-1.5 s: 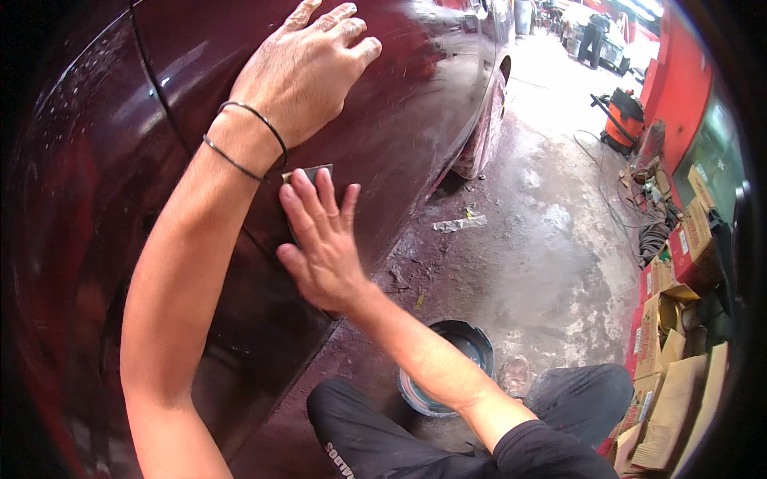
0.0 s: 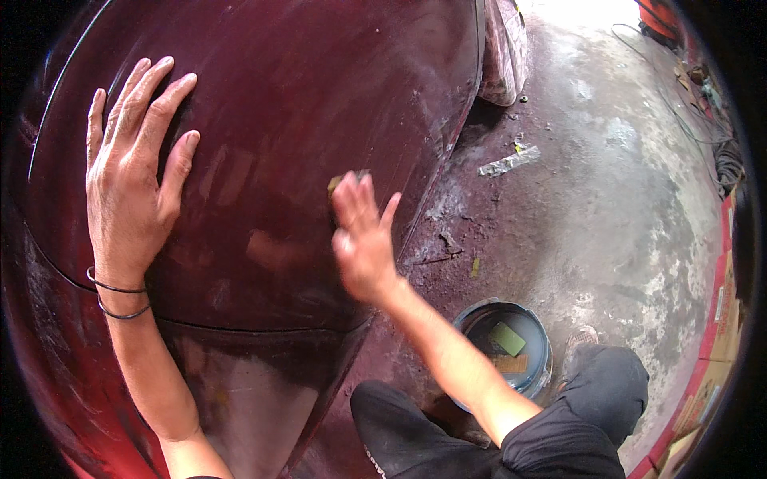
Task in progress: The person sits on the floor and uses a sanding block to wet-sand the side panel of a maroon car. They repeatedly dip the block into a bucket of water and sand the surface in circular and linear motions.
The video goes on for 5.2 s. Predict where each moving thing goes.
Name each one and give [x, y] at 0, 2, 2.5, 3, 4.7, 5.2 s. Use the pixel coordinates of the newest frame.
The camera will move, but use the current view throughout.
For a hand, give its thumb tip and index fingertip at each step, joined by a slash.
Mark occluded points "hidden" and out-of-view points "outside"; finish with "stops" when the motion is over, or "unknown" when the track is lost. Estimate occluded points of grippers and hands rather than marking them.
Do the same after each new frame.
sanding block wrapped in dark sandpaper: [348, 188] [334, 291] [300, 287] [385, 113] [396, 199] [438, 119]
left hand: [174, 133]/[182, 80] [197, 113]/[187, 66] unknown
right hand: [341, 220]/[341, 173] [323, 320]/[319, 283] [303, 328]/[278, 300] [369, 154]/[375, 111] [386, 229]/[399, 193] [425, 135]/[441, 112]

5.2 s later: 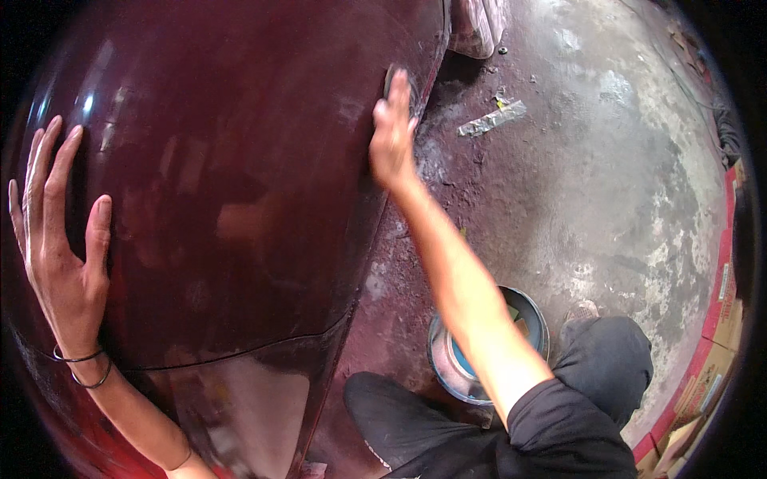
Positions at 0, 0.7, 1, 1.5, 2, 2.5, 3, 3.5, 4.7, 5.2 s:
sanding block wrapped in dark sandpaper: [397, 85] [377, 117] [409, 69] [403, 111] [397, 146] [389, 160] [359, 206] [354, 167] [408, 89] [370, 135]
left hand: [80, 196]/[70, 135] [106, 189]/[91, 129] [91, 197]/[76, 135] [322, 305]/[303, 264] [435, 334]/[426, 331] [439, 331]/[428, 329] [437, 329]/[428, 329] [437, 329]/[428, 323] [440, 318]/[432, 326] [431, 325]/[424, 327]
right hand: [382, 105]/[401, 76] [367, 153]/[383, 112] [399, 91]/[409, 69] [394, 134]/[404, 108] [387, 172]/[398, 144] [380, 187]/[389, 157] [338, 240]/[356, 193] [342, 199]/[361, 154] [395, 109]/[406, 87] [358, 168]/[376, 128]

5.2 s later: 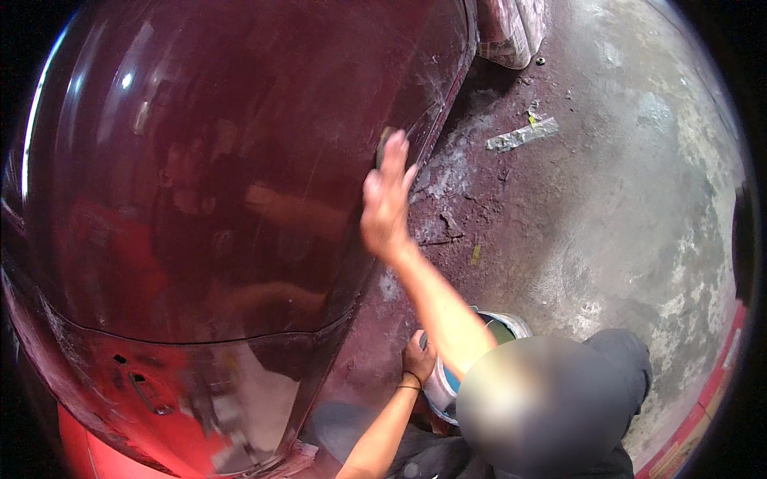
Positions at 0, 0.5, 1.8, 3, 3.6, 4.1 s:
sanding block wrapped in dark sandpaper: [387, 146] [372, 151] [422, 136] [430, 121] [420, 113] [383, 149]
right hand: [372, 178]/[395, 138] [359, 186]/[379, 142] [409, 160]/[425, 130] [422, 138]/[434, 113] [406, 140]/[424, 108] [362, 185]/[389, 145]

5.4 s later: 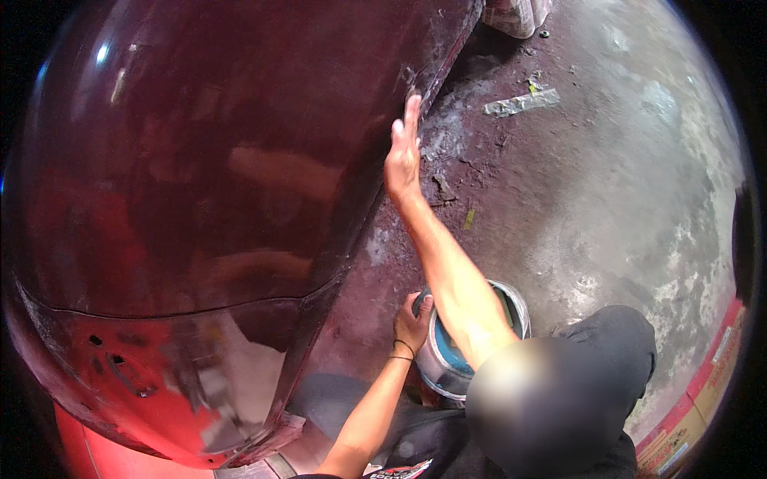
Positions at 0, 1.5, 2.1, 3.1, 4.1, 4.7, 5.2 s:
sanding block wrapped in dark sandpaper: [411, 102] [395, 122] [326, 250] [337, 260] [365, 267] [479, 328] [108, 231]
left hand: [429, 298]/[423, 294] [433, 325]/[421, 311] [400, 327]/[392, 310] [396, 326]/[389, 317] [404, 313]/[402, 305] [423, 304]/[420, 297] [424, 304]/[420, 296]
right hand: [400, 124]/[414, 99] [379, 142]/[407, 113] [309, 275]/[335, 240] [330, 276]/[347, 247] [378, 259]/[371, 237] [468, 342]/[475, 330] [124, 263]/[96, 198]

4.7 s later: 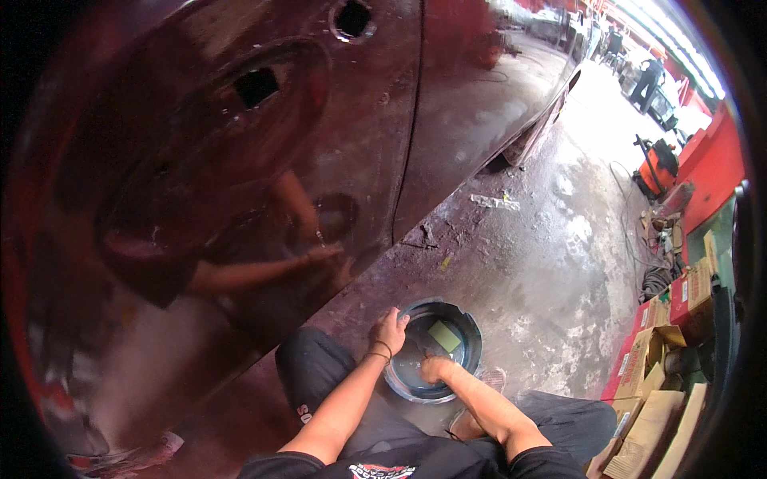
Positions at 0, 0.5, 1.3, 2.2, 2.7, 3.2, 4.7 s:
sanding block wrapped in dark sandpaper: [428, 357] [511, 79] [519, 1] outside outside outside [407, 295]
left hand: [407, 316]/[399, 313] [408, 316]/[399, 312] [413, 319]/[406, 313] [416, 317]/[408, 310] [404, 317]/[396, 311] [404, 316]/[396, 309] [422, 417]/[424, 413]
right hand: [419, 367]/[421, 361] [505, 98]/[519, 66] [492, 38]/[500, 2] [453, 21]/outside [425, 43]/outside [476, 8]/outside [414, 302]/[408, 299]

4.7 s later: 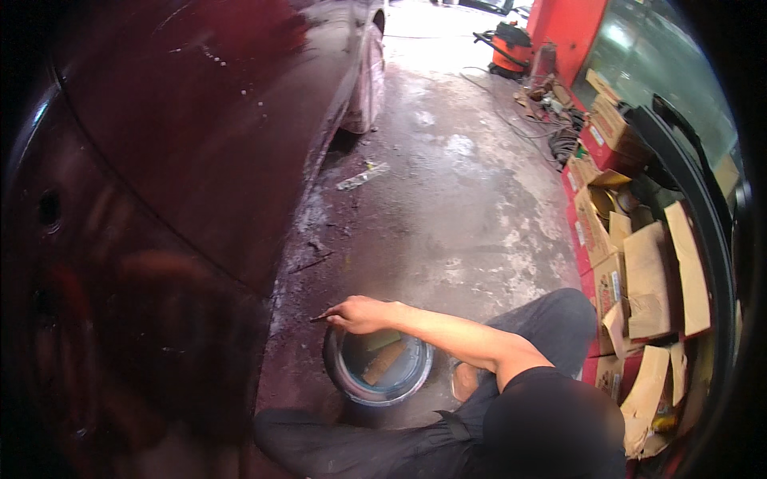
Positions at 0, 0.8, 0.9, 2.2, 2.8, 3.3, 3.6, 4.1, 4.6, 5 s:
sanding block wrapped in dark sandpaper: [324, 316] hidden hidden [166, 16] [162, 146] [114, 107] [183, 92] [257, 58] [269, 82] [289, 95]
left hand: [358, 441]/[367, 432] [381, 433]/[386, 411] [381, 434]/[386, 412] [339, 347]/[321, 332] [346, 340]/[328, 325] stops
right hand: [332, 320]/[328, 318] [388, 341]/[385, 333] [389, 345]/[387, 338] [173, 50]/[180, 4] [172, 199]/[153, 138] [136, 183]/[115, 119] [185, 147]/[185, 86] [243, 97]/[251, 59] [255, 124]/[260, 87] [278, 124]/[282, 97]

